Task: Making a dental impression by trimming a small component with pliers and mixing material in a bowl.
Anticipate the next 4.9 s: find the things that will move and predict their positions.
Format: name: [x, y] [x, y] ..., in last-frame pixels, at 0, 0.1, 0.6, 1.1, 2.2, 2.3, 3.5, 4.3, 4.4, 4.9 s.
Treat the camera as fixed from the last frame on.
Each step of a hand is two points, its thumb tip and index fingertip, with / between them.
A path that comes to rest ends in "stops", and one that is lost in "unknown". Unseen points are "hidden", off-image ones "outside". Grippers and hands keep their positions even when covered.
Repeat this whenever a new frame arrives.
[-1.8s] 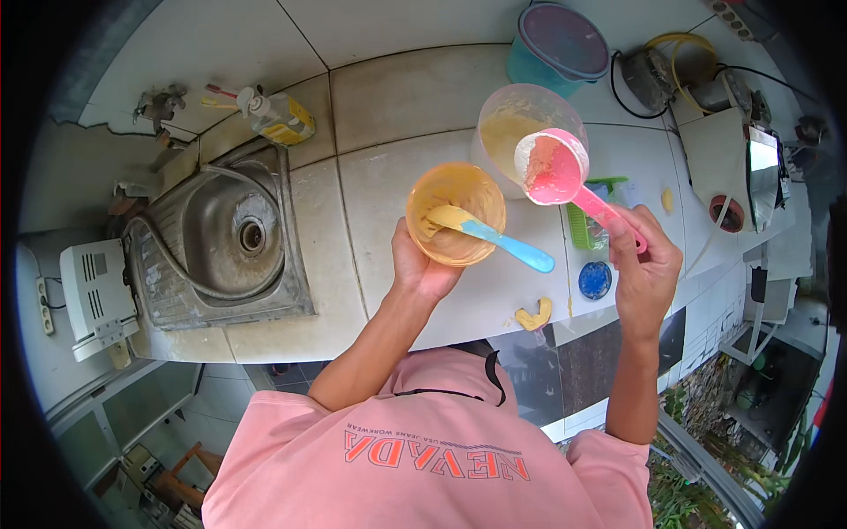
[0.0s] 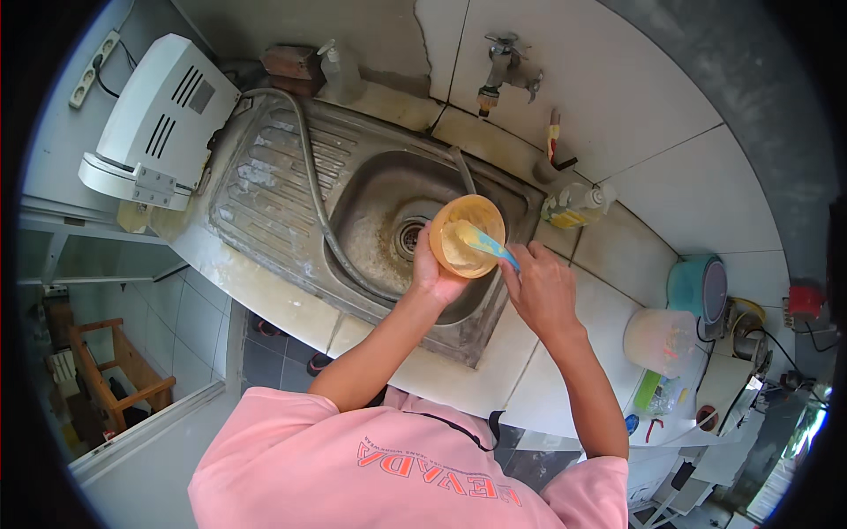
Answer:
orange mixing bowl: [467, 237] [460, 191] [459, 171] [445, 205] [442, 238] [446, 244] [469, 275] [492, 289] [497, 292] [536, 349]
blue mixing spatula: [487, 245] [485, 206] [493, 165] [461, 211] [450, 268] [467, 243] [486, 297] [491, 322] [497, 319] [522, 384]
pink measuring scoop: [670, 350] [670, 350] [670, 350] [670, 350] [670, 350] [670, 350] [670, 350] [670, 350] [670, 350] [652, 341]
left hand: [436, 224]/[466, 212] [428, 184]/[454, 171] [426, 161]/[451, 148] [405, 194]/[427, 181] [404, 209]/[429, 203] [403, 212]/[433, 206] [424, 234]/[476, 240] [470, 274]/[483, 251] [463, 265]/[497, 265] [530, 318]/[551, 331]
right hand: [512, 267]/[518, 258] [504, 225]/[509, 217] [528, 182]/[520, 169] [472, 225]/[466, 224] [464, 271]/[452, 274] [477, 260]/[471, 250] [525, 315]/[510, 285] [498, 326]/[493, 332] [507, 338]/[514, 336] [660, 347]/[663, 343]

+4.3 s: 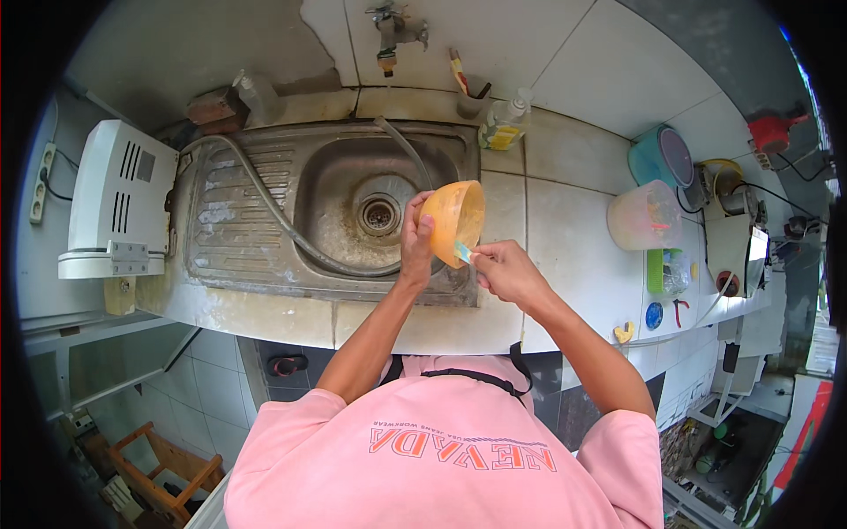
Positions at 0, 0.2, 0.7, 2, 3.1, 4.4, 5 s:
orange mixing bowl: [453, 222] [461, 226] [522, 266] [600, 243] [582, 242] [569, 239] [519, 243]
blue mixing spatula: [466, 254] [469, 247] [525, 304] [610, 281] [592, 276] [587, 245] [547, 257]
pink measuring scoop: [659, 225] [659, 225] [634, 222] [636, 242] [647, 216] [659, 219] [659, 219]
left hand: [424, 215]/[431, 195] [418, 213]/[451, 204] [502, 238]/[529, 245] [589, 216]/[604, 225] [565, 218]/[582, 226] [544, 213]/[564, 211] [490, 220]/[513, 214]
right hand: [474, 254]/[473, 263] [486, 260]/[493, 257] [644, 225]/[645, 220] [656, 265]/[660, 248] [661, 223]/[658, 220] [614, 260]/[602, 240] [574, 269]/[563, 255]

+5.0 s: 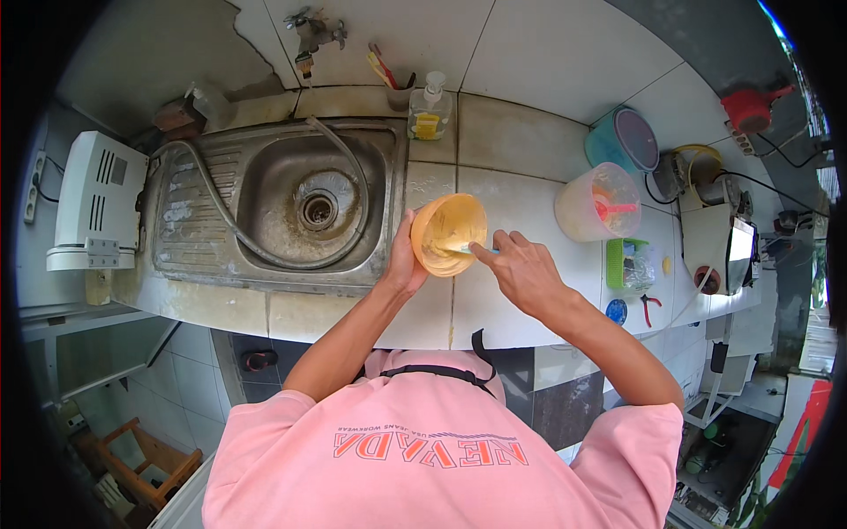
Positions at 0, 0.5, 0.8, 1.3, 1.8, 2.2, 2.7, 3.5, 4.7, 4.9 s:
orange mixing bowl: [449, 234] [441, 217] [426, 192] [430, 205] [428, 204] [434, 201] [426, 210] [444, 237] [420, 201] [426, 200]
blue mixing spatula: [471, 249] [466, 233] [439, 211] [446, 201] [441, 247] [447, 231] [462, 177] [451, 211] [434, 213] [440, 220]
left hand: [415, 210]/[443, 204] [396, 181]/[434, 182] [378, 170]/[418, 162] [386, 172]/[423, 169] [378, 187]/[404, 168] [382, 194]/[418, 181] [386, 181]/[417, 176] [415, 180]/[447, 199] [373, 183]/[409, 175] [382, 178]/[416, 170]
right hand: [503, 262]/[490, 246] [501, 242]/[495, 234] [483, 231]/[457, 197] [481, 233]/[460, 202] [456, 253]/[446, 251] [472, 242]/[462, 219] [491, 204]/[476, 189] [487, 212]/[480, 201] [471, 227]/[449, 205] [470, 238]/[451, 216]

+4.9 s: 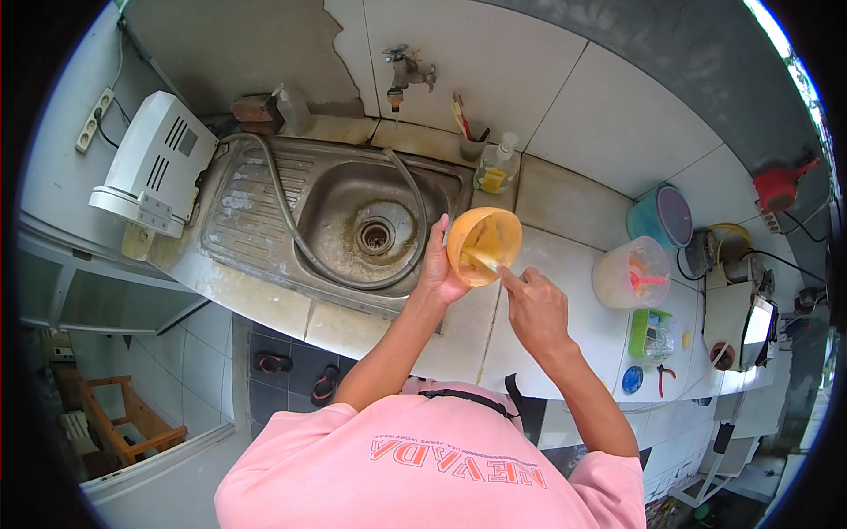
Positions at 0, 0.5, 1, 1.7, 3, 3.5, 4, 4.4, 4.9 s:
orange mixing bowl: [483, 246] [476, 260] [470, 258] [478, 257] [510, 239] [490, 250] [478, 256] [473, 253] [472, 262]
blue mixing spatula: [494, 266] [484, 279] [482, 289] [498, 271] [522, 260] [499, 271] [502, 263] [481, 290] [488, 275]
left hand: [448, 219]/[479, 218] [446, 233]/[473, 228] [445, 239]/[470, 232] [446, 230]/[470, 226] [476, 207]/[509, 213] [463, 222]/[493, 221] [447, 225]/[473, 225] [443, 232]/[469, 226] [442, 238]/[468, 233]
right hand: [517, 287]/[504, 265] [496, 290]/[487, 278] [503, 295]/[495, 277] [517, 283]/[509, 267] [551, 277]/[539, 253] [524, 287]/[512, 266] [521, 284]/[517, 265] [494, 300]/[488, 299] [517, 288]/[510, 270]

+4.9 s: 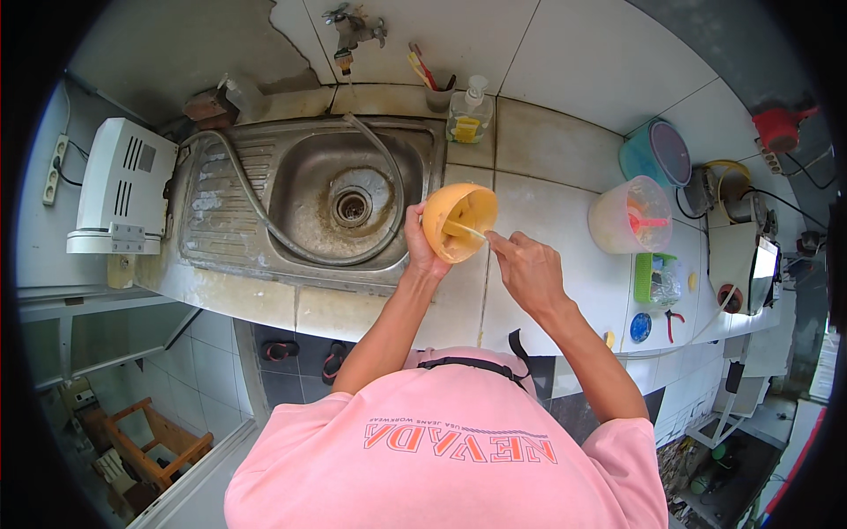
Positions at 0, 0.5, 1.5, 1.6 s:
right hand: [509, 246]/[499, 227] [482, 244]/[480, 252] [485, 251]/[476, 247] [487, 251]/[483, 240]

